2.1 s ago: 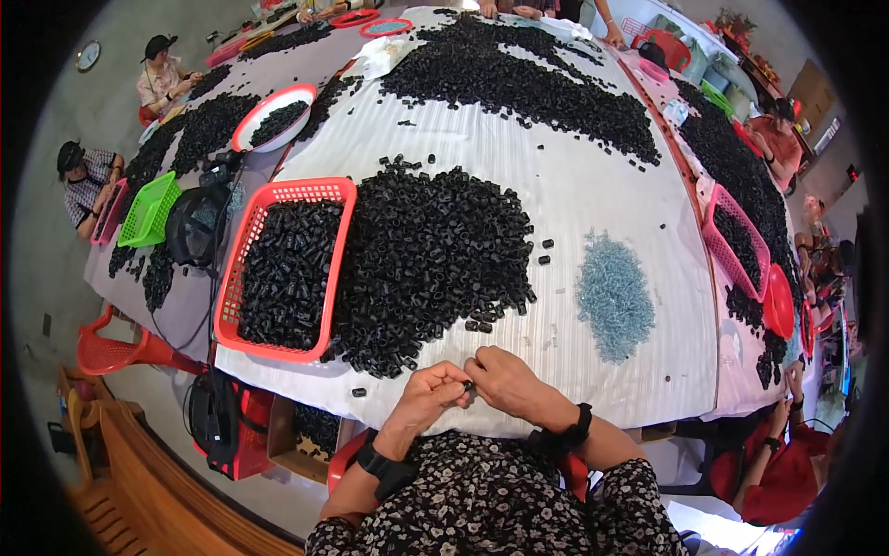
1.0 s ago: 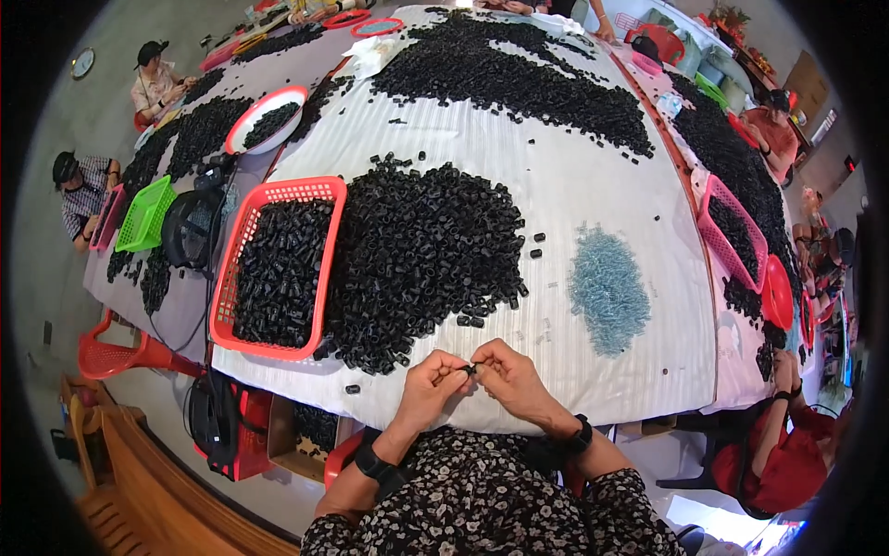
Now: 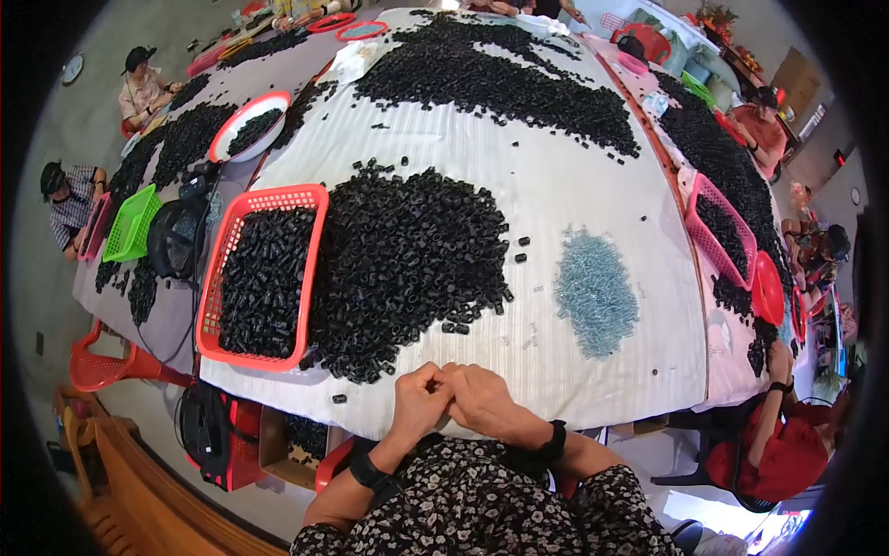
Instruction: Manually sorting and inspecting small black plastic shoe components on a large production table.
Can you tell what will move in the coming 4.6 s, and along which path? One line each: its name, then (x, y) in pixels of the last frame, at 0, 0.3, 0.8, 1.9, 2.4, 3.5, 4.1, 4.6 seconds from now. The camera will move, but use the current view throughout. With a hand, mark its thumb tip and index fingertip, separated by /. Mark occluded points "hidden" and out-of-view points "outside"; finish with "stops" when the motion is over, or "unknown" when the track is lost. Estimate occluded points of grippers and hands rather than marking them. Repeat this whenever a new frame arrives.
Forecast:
small black plastic cap: (433, 386) (433, 387) hidden (415, 360) hidden hidden hidden hidden
red plastic armchair: (444, 475) (444, 475) (444, 475) (444, 475) hidden (444, 478) (449, 502) (443, 493)
left hand: (453, 380)/(445, 385) (453, 379)/(444, 385) (452, 378)/(446, 379) (425, 367)/(415, 358) (374, 379)/(374, 378) (338, 449)/(338, 445) (338, 449)/(339, 447) (309, 438)/(314, 431)
right hand: (454, 395)/(445, 373) (452, 387)/(447, 378) (455, 387)/(448, 372) (436, 392)/(442, 362) (443, 387)/(441, 369) (552, 435)/(546, 432) (553, 369)/(549, 370) (575, 434)/(568, 433)

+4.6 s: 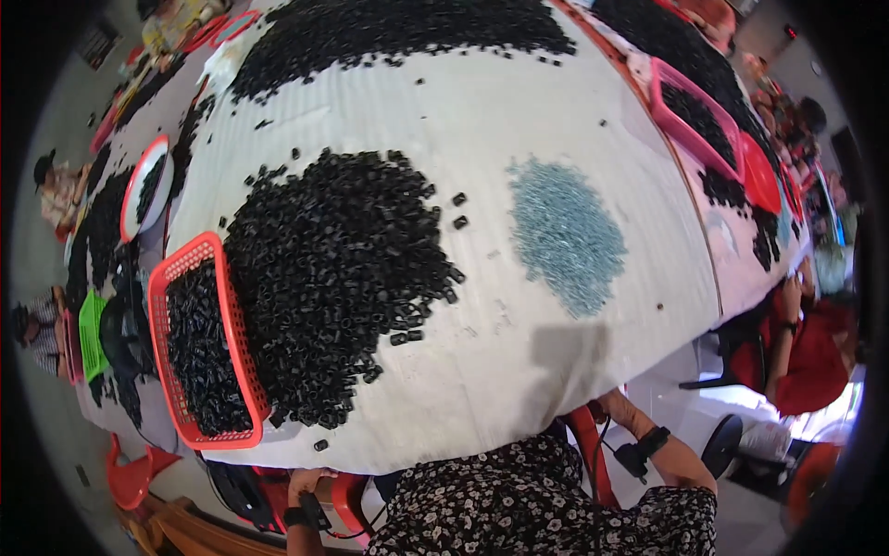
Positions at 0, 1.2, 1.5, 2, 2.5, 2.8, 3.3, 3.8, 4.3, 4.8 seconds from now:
left hand: (327, 464)/(330, 454) (350, 455)/(357, 449) (344, 452)/(351, 449) (347, 451)/(351, 450) (347, 454)/(350, 455) (347, 452)/(350, 453) (369, 470)/(377, 471) (387, 454)/(388, 428) (395, 461)/(404, 444) (386, 458)/(397, 440)
right hand: (588, 384)/(580, 384) (577, 381)/(576, 396) (583, 373)/(580, 394) (564, 370)/(561, 375) (561, 371)/(557, 380) (590, 366)/(584, 379) (602, 375)/(590, 382) (570, 432)/(572, 419) (512, 420)/(513, 405) (515, 410)/(515, 397)

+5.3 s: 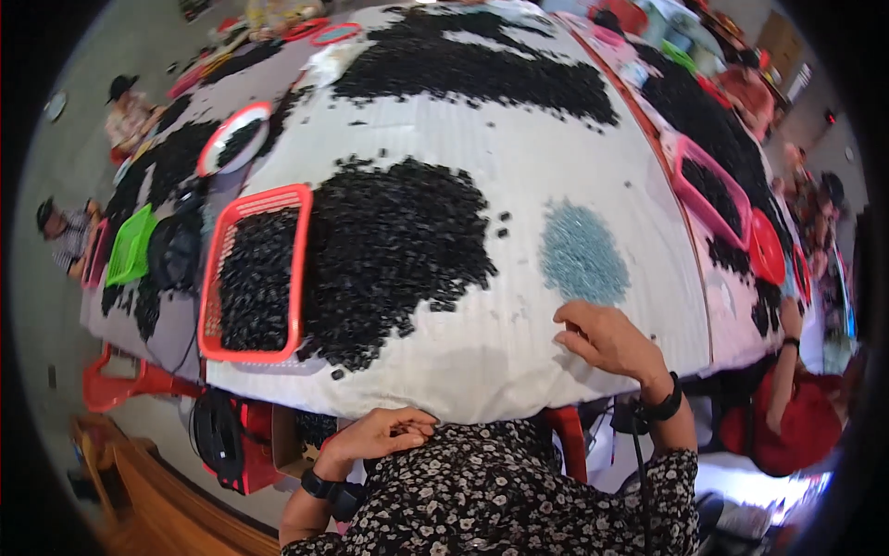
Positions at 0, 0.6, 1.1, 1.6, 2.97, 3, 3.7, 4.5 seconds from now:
small black plastic cap: hidden hidden hidden hidden (419, 338) (420, 339) (406, 338) (264, 304)
left hand: (421, 439)/(432, 420) (420, 418)/(429, 407) (415, 411)/(422, 400) (382, 384)/(386, 370) (405, 349)/(408, 336) (407, 349)/(410, 336) (400, 343)/(402, 347) (270, 312)/(261, 294)
right hand: (565, 338)/(566, 320) (707, 368)/(705, 370) (729, 240)/(723, 239) (562, 251)/(567, 248) (491, 293)/(491, 285) (483, 299)/(484, 292) (439, 326)/(440, 322) (438, 332)/(439, 329)

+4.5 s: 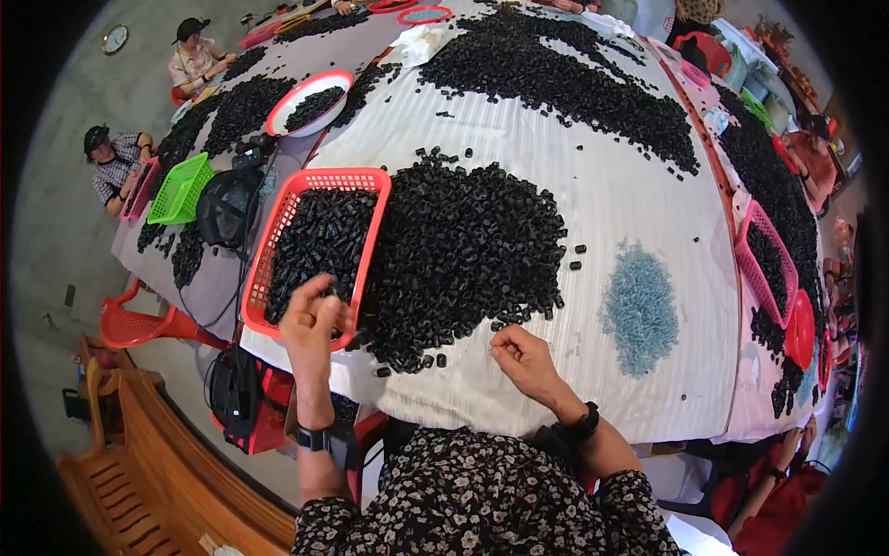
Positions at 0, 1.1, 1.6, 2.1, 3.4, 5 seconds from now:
small black plastic cap: hidden (468, 360) (476, 365) (475, 372) (476, 383) (477, 381)
left hand: (337, 299)/(329, 278) (461, 355)/(469, 353) (470, 367)/(474, 355) (473, 376)/(473, 367) (471, 381)/(472, 377) (470, 380)/(475, 375)
right hand: (496, 349)/(498, 346) (499, 353)/(499, 348) (492, 362)/(492, 355) (487, 371)/(486, 367) (514, 343)/(512, 328) (562, 327)/(560, 319)

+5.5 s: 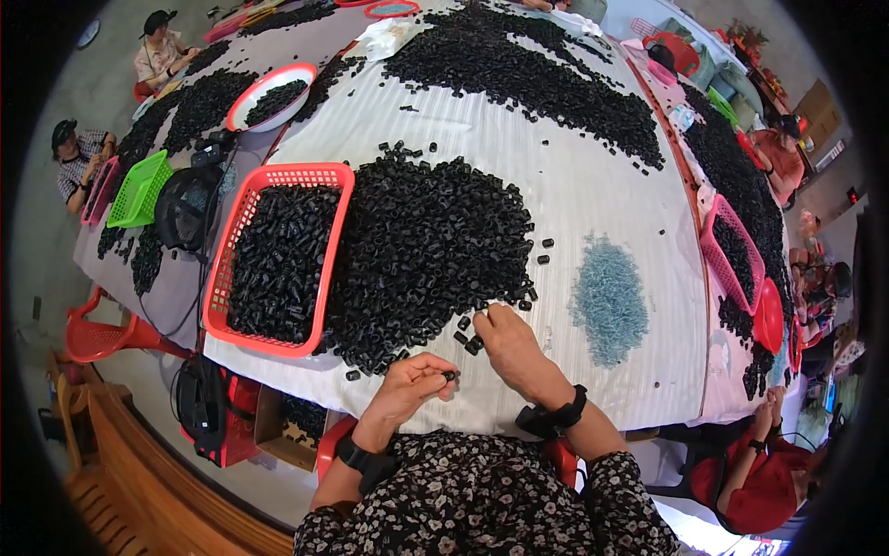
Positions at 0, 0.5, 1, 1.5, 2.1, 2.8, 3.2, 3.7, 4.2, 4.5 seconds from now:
small black plastic cap: (450, 375) (453, 372) (459, 369) (461, 370) (434, 373) (404, 350) (386, 337) hidden hidden hidden
left hand: (443, 376)/(451, 370) (449, 375)/(451, 366) (455, 375)/(456, 368) (458, 375)/(457, 369) (456, 371)/(448, 375) (444, 362)/(443, 360) (389, 346)/(385, 325) (301, 308)/(265, 279) (446, 349)/(460, 335) (456, 340)/(457, 332)
right hand: (492, 336)/(484, 327) (477, 352)/(474, 344) (471, 369)/(467, 360) (473, 367)/(471, 364) (453, 387)/(453, 368) (451, 376)/(446, 358) (535, 355)/(538, 351) (534, 352)/(536, 348) (524, 343)/(525, 331) (521, 343)/(522, 335)

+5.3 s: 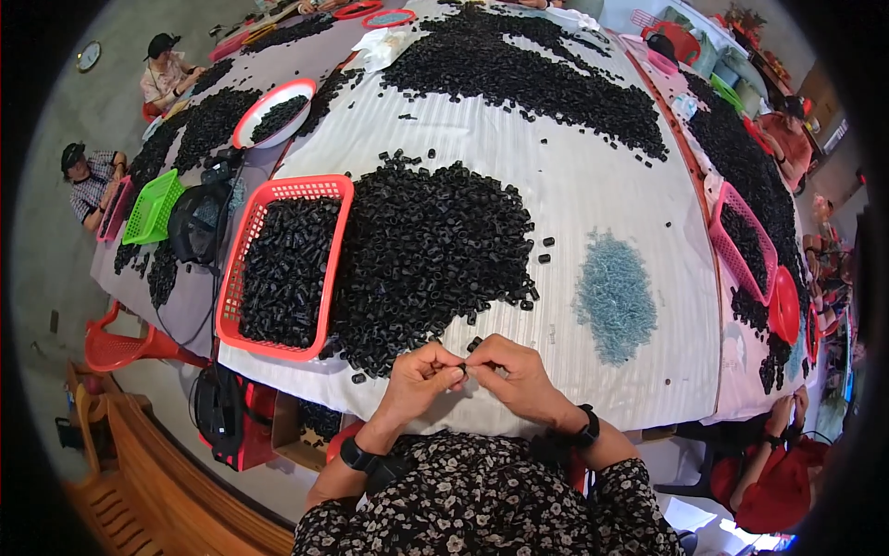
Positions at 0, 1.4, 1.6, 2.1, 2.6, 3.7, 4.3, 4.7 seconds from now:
small black plastic cap: (463, 367) (471, 397) (472, 394) (457, 383) (458, 381) (466, 366) stops
left hand: (460, 371)/(460, 367) (466, 392)/(466, 393) (467, 391)/(468, 392) (451, 380)/(454, 380) (451, 380)/(455, 379) (461, 369)/(463, 362) (465, 372)/(464, 368) (465, 372)/(463, 371)
right hand: (473, 365)/(473, 363) (476, 399)/(484, 394) (489, 376)/(492, 373) (511, 326)/(507, 322) (490, 320)/(494, 311) (481, 363)/(477, 356) (478, 369)/(477, 365) (474, 375)/(472, 370)

